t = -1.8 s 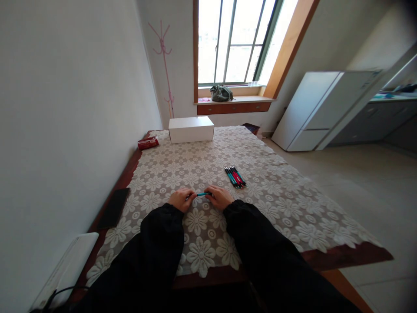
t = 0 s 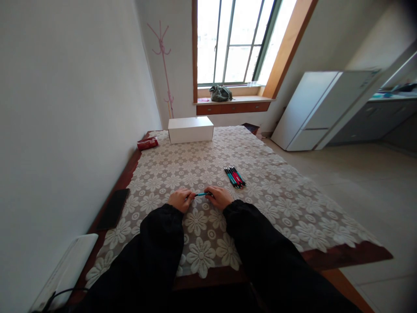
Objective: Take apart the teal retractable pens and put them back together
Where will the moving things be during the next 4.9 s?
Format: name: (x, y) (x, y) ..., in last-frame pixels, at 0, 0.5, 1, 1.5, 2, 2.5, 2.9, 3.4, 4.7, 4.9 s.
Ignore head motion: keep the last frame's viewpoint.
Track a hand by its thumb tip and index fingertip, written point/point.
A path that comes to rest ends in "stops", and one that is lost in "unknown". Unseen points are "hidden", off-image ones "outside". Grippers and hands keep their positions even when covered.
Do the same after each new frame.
teal retractable pen (barrel): (201, 194) (207, 191) (211, 187) (211, 189) hidden hidden hidden hidden (209, 191) (210, 191)
left hand: (194, 195)/(193, 201) (191, 194)/(194, 195) (189, 194)/(192, 193) (191, 196)/(194, 194) (196, 198)/(197, 195) (194, 196)/(195, 193) (190, 194)/(192, 191) (195, 197)/(195, 193) (192, 200)/(194, 198) (184, 200)/(190, 193)
right hand: (207, 197)/(204, 194) (211, 192)/(207, 191) (215, 188)/(209, 187) (212, 191)/(206, 184) (206, 196)/(205, 197) (208, 194)/(206, 195) (209, 192)/(207, 194) (208, 195)/(207, 196) (214, 191)/(211, 192) (213, 191)/(211, 192)

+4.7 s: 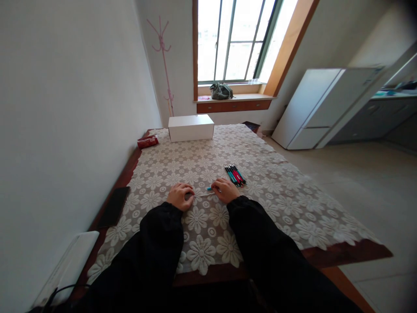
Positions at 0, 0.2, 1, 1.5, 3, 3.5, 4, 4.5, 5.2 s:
right hand: (214, 189)/(212, 190) (214, 189)/(212, 190) (217, 185)/(213, 186) (218, 187)/(215, 185) (219, 187)/(213, 186) (219, 186)/(213, 184) (218, 187)/(214, 186) (208, 195)/(206, 194) (208, 195)/(207, 195)

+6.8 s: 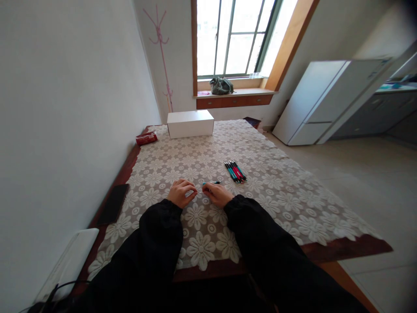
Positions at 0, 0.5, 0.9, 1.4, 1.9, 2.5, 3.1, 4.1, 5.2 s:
left hand: (197, 193)/(196, 193) (198, 194)/(197, 192) (189, 190)/(190, 187) (193, 191)/(195, 189) (193, 192)/(196, 190) stops

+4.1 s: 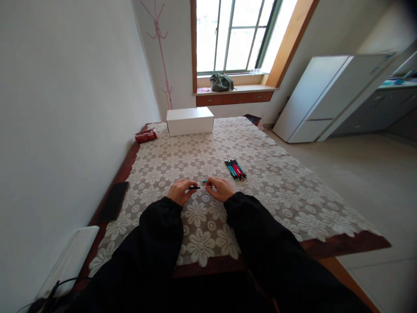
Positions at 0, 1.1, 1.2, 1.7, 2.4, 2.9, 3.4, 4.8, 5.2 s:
right hand: (206, 188)/(206, 186) (203, 190)/(203, 192) (203, 189)/(203, 191) (211, 179)/(206, 178) (212, 184)/(210, 183) (207, 187)/(205, 187) (206, 189)/(202, 189) (202, 192)/(202, 188) (202, 192)/(201, 187)

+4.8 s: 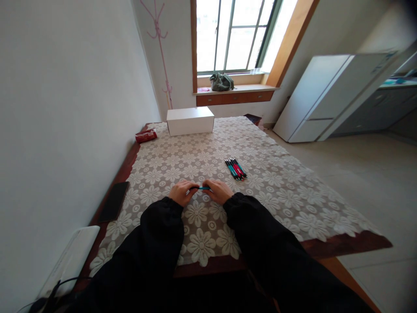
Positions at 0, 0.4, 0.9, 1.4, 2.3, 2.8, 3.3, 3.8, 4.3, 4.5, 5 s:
left hand: (197, 191)/(199, 188) (197, 190)/(199, 188) (196, 190)/(198, 187) (197, 190)/(198, 188) (195, 187)/(196, 187) (196, 188)/(197, 186) (196, 188)/(195, 187) (194, 185)/(194, 182) (191, 182)/(191, 183) (192, 183)/(192, 183) (188, 180)/(189, 186)

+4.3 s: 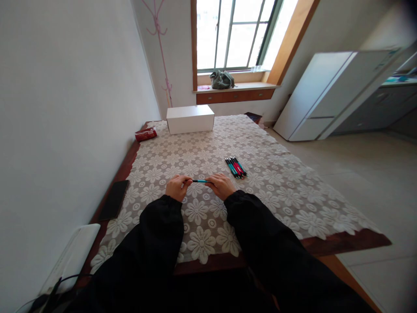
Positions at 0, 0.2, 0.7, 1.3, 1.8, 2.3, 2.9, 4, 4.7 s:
left hand: (191, 181)/(191, 181) (192, 182)/(192, 181) (188, 179)/(189, 185) (190, 180)/(189, 185) (191, 181)/(191, 180) (188, 180)/(188, 183) (185, 179)/(181, 191) stops

